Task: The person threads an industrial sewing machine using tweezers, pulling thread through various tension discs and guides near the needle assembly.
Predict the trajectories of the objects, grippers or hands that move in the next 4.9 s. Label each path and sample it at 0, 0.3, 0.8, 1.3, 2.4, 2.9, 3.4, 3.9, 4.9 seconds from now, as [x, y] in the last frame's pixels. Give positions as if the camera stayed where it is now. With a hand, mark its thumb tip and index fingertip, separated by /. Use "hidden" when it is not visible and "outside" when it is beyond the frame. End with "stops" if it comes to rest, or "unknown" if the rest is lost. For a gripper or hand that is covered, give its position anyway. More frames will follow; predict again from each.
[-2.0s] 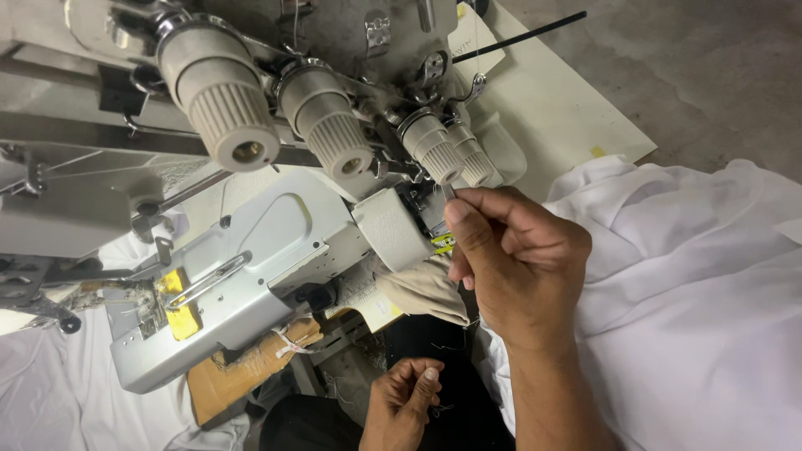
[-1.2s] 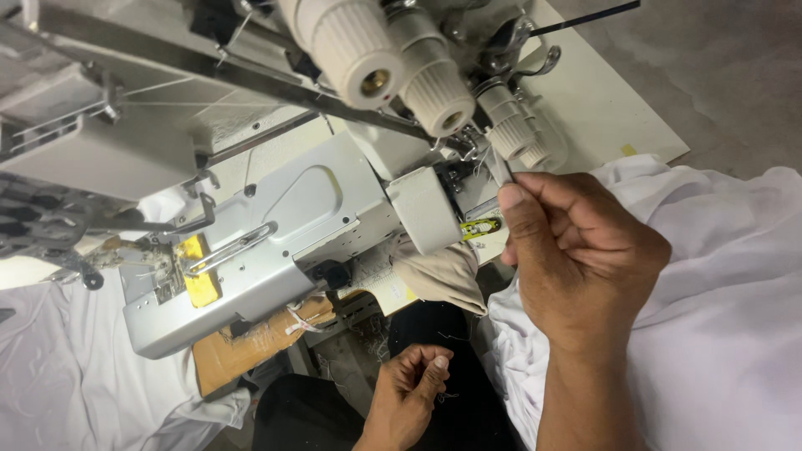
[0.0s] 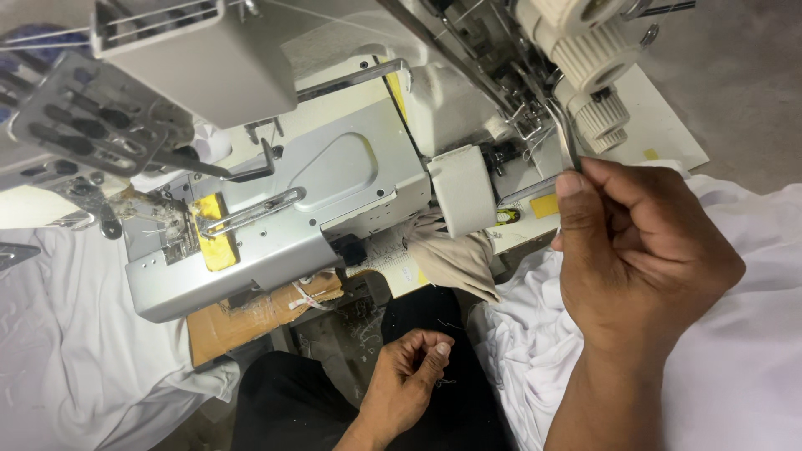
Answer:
metal tweezers: [570, 157] [569, 166] [558, 169] [556, 162] [562, 165] [572, 174] [570, 168] [562, 155] [552, 155]
right hand: [568, 173]/[584, 163] [565, 185]/[577, 174] [556, 183]/[564, 178] [553, 180]/[557, 174] [559, 182]/[564, 175] [565, 188]/[575, 183] [569, 184]/[576, 175] [562, 169]/[565, 163] [555, 169]/[555, 163]

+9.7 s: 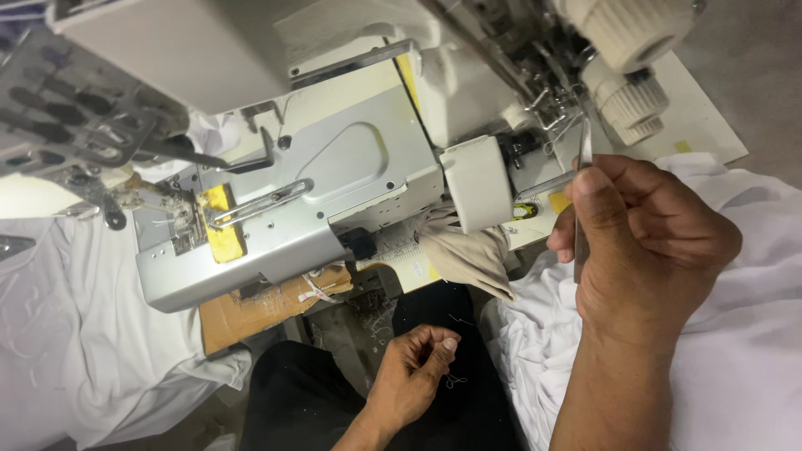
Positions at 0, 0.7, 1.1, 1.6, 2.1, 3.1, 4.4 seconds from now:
metal tweezers: [585, 155] [591, 146] [587, 144] [588, 145] [593, 144] stops
right hand: [583, 168]/[588, 162] [590, 154]/[588, 159] [586, 150]/[583, 157] [587, 157]/[584, 163] [591, 157]/[586, 161] stops

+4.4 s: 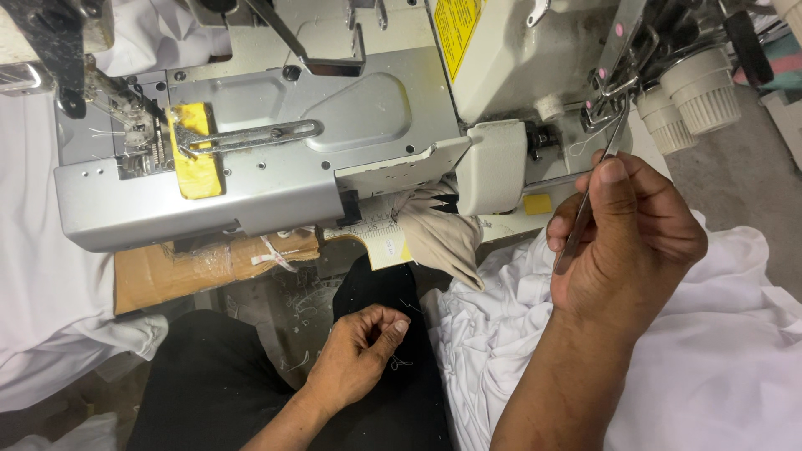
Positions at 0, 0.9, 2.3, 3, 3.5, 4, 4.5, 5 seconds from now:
metal tweezers: [610, 148] [608, 180] [628, 164] [620, 166] [650, 168] [666, 145] [667, 129] [666, 130]
white sewing thread: [586, 140] [585, 142] [589, 137] [590, 143] [596, 136] [598, 133] [604, 131] [605, 127]
right hand: [614, 160]/[595, 169] [609, 188]/[604, 188] [636, 172]/[629, 177] [630, 161]/[621, 169] [653, 184]/[676, 169] [687, 165]/[693, 156] [690, 147]/[688, 149] [687, 151]/[688, 152]

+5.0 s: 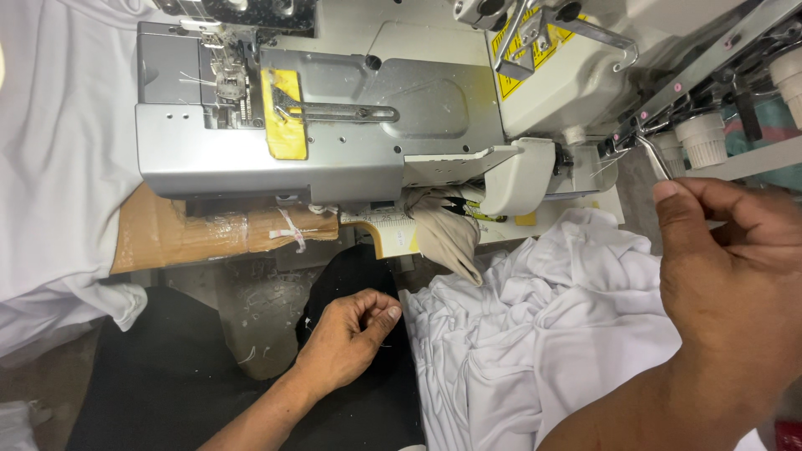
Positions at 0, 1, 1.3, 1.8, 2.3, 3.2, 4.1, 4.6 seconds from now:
metal tweezers: [658, 167] [657, 171] [658, 173] [660, 175] [658, 171] [686, 175] [674, 155] [670, 153]
right hand: [672, 185]/[671, 185] [671, 188]/[670, 195] [671, 189]/[671, 191] [673, 194]/[666, 201] [671, 191]/[665, 196] [705, 196]/[708, 189] [718, 168]/[696, 172] [712, 170]/[695, 168]

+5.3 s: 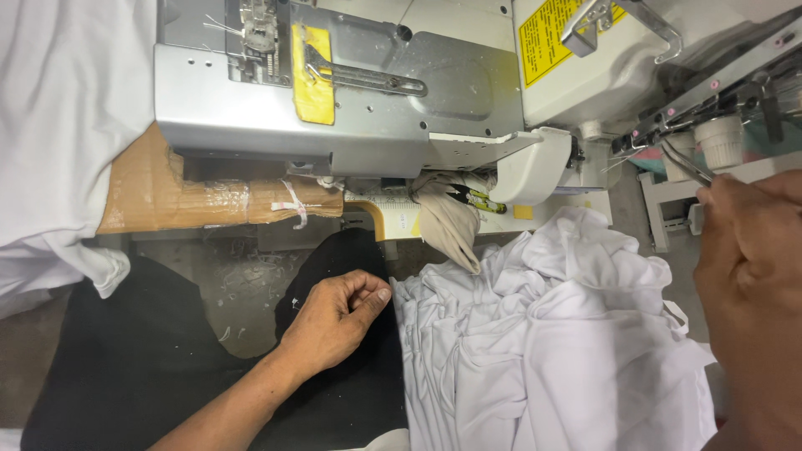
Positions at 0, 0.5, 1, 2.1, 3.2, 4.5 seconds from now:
metal tweezers: [687, 165] [676, 159] [675, 160] [670, 157] [672, 187] [666, 169]
right hand: [716, 192]/[710, 202] [708, 168]/[697, 187] [714, 172]/[695, 191] [695, 173]/[685, 183] [680, 201]/[696, 206] [703, 196]/[685, 195]

